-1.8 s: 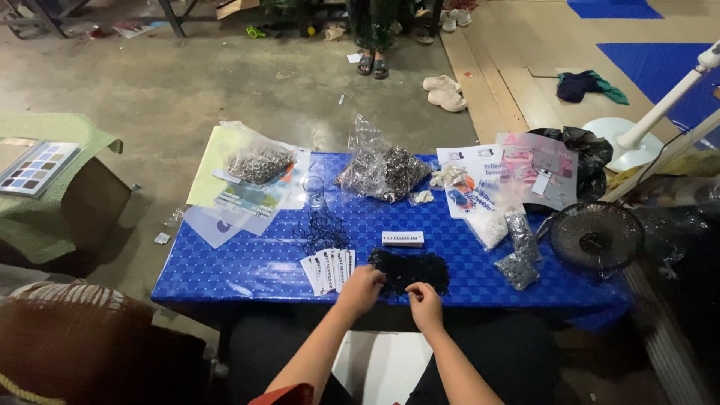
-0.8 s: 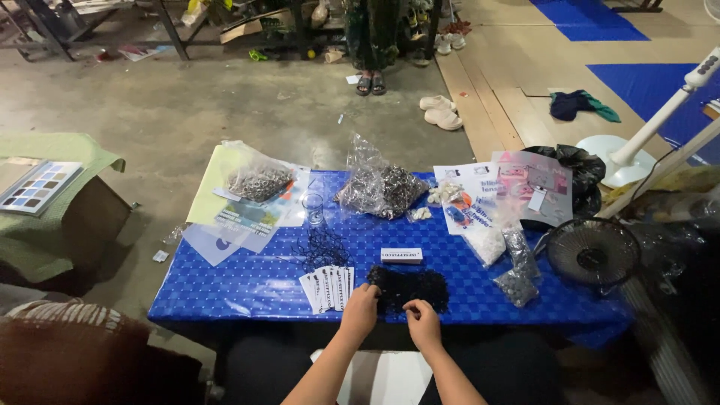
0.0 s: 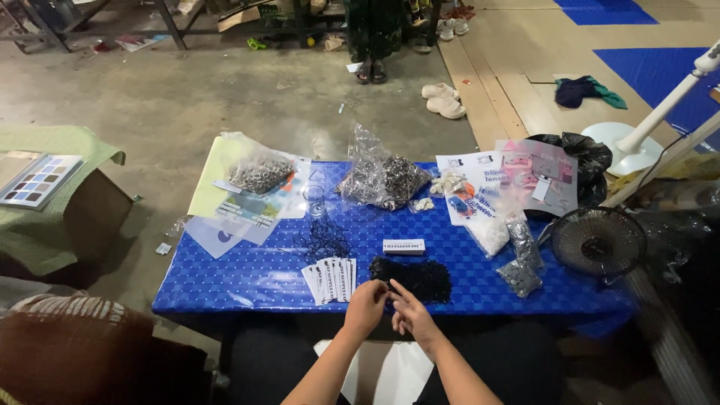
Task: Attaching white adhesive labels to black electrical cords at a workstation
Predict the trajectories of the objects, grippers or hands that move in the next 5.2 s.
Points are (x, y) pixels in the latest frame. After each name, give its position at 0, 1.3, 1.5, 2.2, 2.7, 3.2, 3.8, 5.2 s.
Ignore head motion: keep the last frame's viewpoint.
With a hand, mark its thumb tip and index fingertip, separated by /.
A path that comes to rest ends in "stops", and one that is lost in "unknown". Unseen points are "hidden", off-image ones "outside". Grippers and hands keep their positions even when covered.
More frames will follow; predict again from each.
thin black cord: (390, 292) (391, 280) (392, 285) (391, 289) (392, 301) (401, 299) (407, 300) (413, 282)
left hand: (385, 294)/(386, 293) (374, 277)/(374, 273) (378, 282)/(379, 278) (379, 281)/(381, 281) (387, 290)/(389, 289) (389, 318)/(391, 318) (381, 323)/(385, 323) (385, 246)/(392, 246)
right hand: (393, 301)/(392, 281) (417, 285)/(414, 271) (410, 289)/(410, 271) (412, 289)/(401, 284) (399, 294)/(380, 306) (422, 281)/(417, 280) (429, 277)/(426, 276) (418, 283)/(410, 279)

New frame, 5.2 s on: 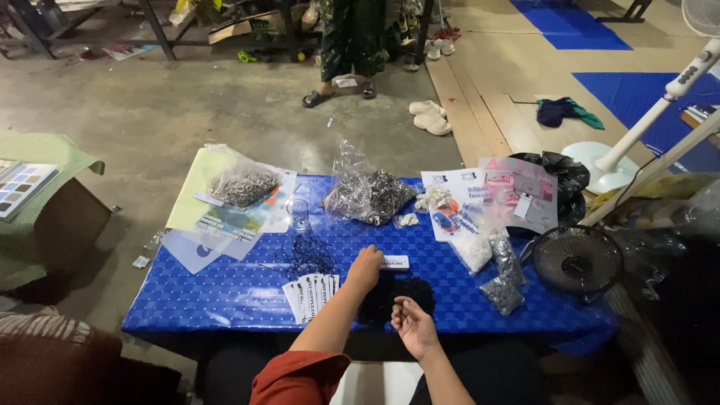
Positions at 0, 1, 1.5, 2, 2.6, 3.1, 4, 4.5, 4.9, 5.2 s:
white printed label tag: (393, 262) (371, 286) (366, 309) (361, 312) (364, 320) (374, 320) (372, 322) (370, 322) (367, 320) (365, 319)
thin black cord: (398, 301) (388, 306) (377, 302) (372, 302) (377, 312) (389, 308) (378, 319) stops
left hand: (371, 264)/(378, 264) (368, 297)/(369, 291) (390, 311)/(387, 313) (386, 314)/(380, 313) (377, 316)/(378, 320) (381, 319)/(375, 303) (382, 332)/(383, 330) (374, 326)/(379, 335) (373, 327)/(377, 328) (370, 326)/(375, 326)
right hand: (403, 302)/(396, 298) (403, 310)/(389, 304) (393, 308)/(380, 299) (388, 311)/(375, 300) (381, 315)/(375, 311) (403, 308)/(393, 304) (382, 322)/(376, 311) (381, 322)/(376, 314) (380, 323)/(374, 318) (376, 324)/(375, 328)

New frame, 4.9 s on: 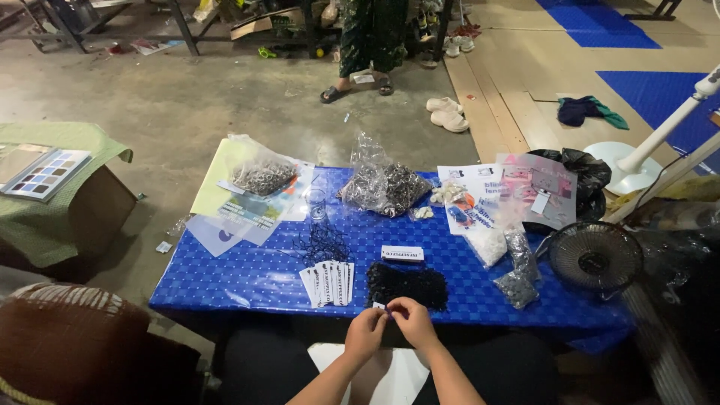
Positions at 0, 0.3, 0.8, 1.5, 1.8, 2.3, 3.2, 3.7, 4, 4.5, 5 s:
white printed label tag: (380, 307) (378, 306) (385, 313) (387, 314) (384, 312) (389, 307) (375, 304) (385, 310) (386, 311) (391, 346) (382, 321)
thin black cord: (387, 309) (386, 310) (390, 305) (393, 307) (390, 309) (398, 302) (401, 298) (415, 301) (416, 303) (423, 310) (405, 293)
left hand: (385, 316)/(389, 317) (382, 315)/(387, 315) (390, 315)/(393, 307) (386, 322)/(392, 297) (386, 317)/(388, 297) (389, 306)/(393, 306) (376, 302)/(379, 308) (388, 310)/(394, 307) (387, 310)/(392, 309) (401, 334)/(410, 324) (386, 307)/(393, 296)
right hand: (392, 312)/(386, 307) (388, 313)/(387, 317) (394, 307)/(392, 311) (392, 307)/(388, 310) (390, 307)/(390, 309) (401, 297)/(401, 296) (432, 287)/(433, 286) (454, 285)/(452, 284) (455, 287)/(453, 285) (452, 290)/(451, 288) (440, 291)/(442, 289)

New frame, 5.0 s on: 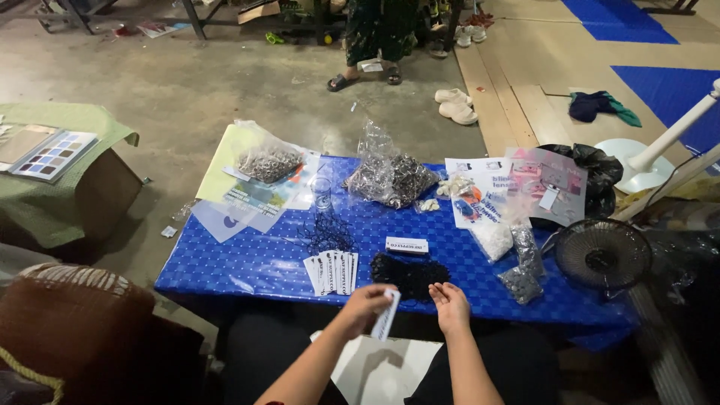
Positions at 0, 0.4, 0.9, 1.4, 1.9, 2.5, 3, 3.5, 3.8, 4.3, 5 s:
white printed label tag: (385, 315) (335, 225) (318, 275) stops
thin black cord: (409, 288) (334, 196) (322, 239) (321, 240) hidden hidden hidden hidden hidden hidden hidden
left hand: (390, 301)/(397, 291) (334, 211)/(336, 200) (319, 262)/(323, 250) (321, 266)/(321, 258) (387, 292)/(391, 284) (390, 289)/(393, 285) (389, 302)/(393, 298) (388, 299)/(392, 292) (388, 298)/(390, 295) (380, 295)/(384, 289) (391, 299)/(397, 295)
right hand: (443, 286)/(446, 284) (444, 283)/(447, 277) (441, 283)/(444, 277) (439, 284)/(441, 277) (433, 284)/(432, 279) (424, 287)/(419, 284) (424, 285)/(419, 284) (422, 289)/(416, 286) (413, 290)/(408, 282) (430, 294)/(423, 285) (401, 299)/(391, 290)

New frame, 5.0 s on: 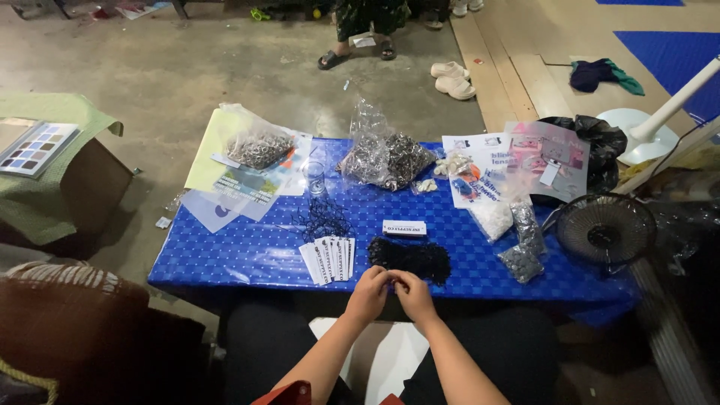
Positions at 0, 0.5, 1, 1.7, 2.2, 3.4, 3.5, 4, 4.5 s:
white printed label tag: (404, 227) (404, 227) (404, 227) (404, 227) (404, 227) (404, 227) (404, 227) (413, 226) (418, 224)
thin black cord: (391, 278) (394, 279) (406, 269) (438, 258) (411, 269) (468, 261) (465, 261) (462, 262) (458, 263)
left hand: (387, 283)/(393, 280) (388, 283)/(397, 281) (378, 270)/(384, 271) (378, 270)/(385, 270) (407, 274)/(413, 262) (399, 244)/(408, 235) (398, 236)/(407, 225) (395, 235)/(401, 228) (401, 231)/(409, 218)
right hand: (397, 284)/(387, 274) (397, 286)/(391, 278) (430, 261)/(429, 259) (509, 259)/(507, 256) (408, 269)/(407, 269) (482, 261)/(481, 260) (479, 261)/(478, 260) (474, 259)/(473, 258) (469, 261)/(469, 258)

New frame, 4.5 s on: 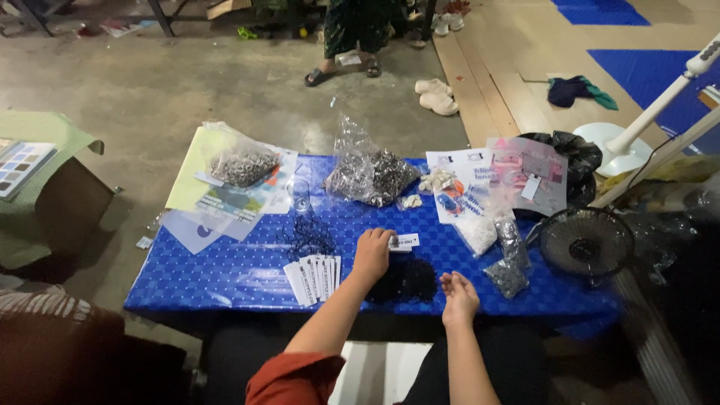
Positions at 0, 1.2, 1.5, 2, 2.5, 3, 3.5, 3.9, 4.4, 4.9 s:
white printed label tag: (402, 241) (378, 309) (380, 310) (384, 311) (382, 309) (381, 306) (367, 297) (376, 300) (391, 324) (390, 341)
thin black cord: (443, 278) (387, 298) (388, 297) (390, 296) (387, 297) (389, 302) (399, 291) (408, 288) (419, 299) (421, 298)
left hand: (386, 247)/(393, 234) (383, 309)/(386, 297) (385, 314)/(384, 292) (386, 320)/(389, 291) (379, 317)/(387, 287) (381, 303)/(382, 303) (373, 295)/(375, 296) (377, 306)/(383, 287) (386, 328)/(407, 311) (394, 323)/(407, 317)
right hand: (454, 276)/(454, 273) (388, 298)/(385, 299) (389, 299)/(388, 300) (390, 298)/(391, 297) (383, 298)/(380, 300) (387, 294)/(389, 295) (436, 273)/(437, 272) (445, 270)/(444, 269) stops

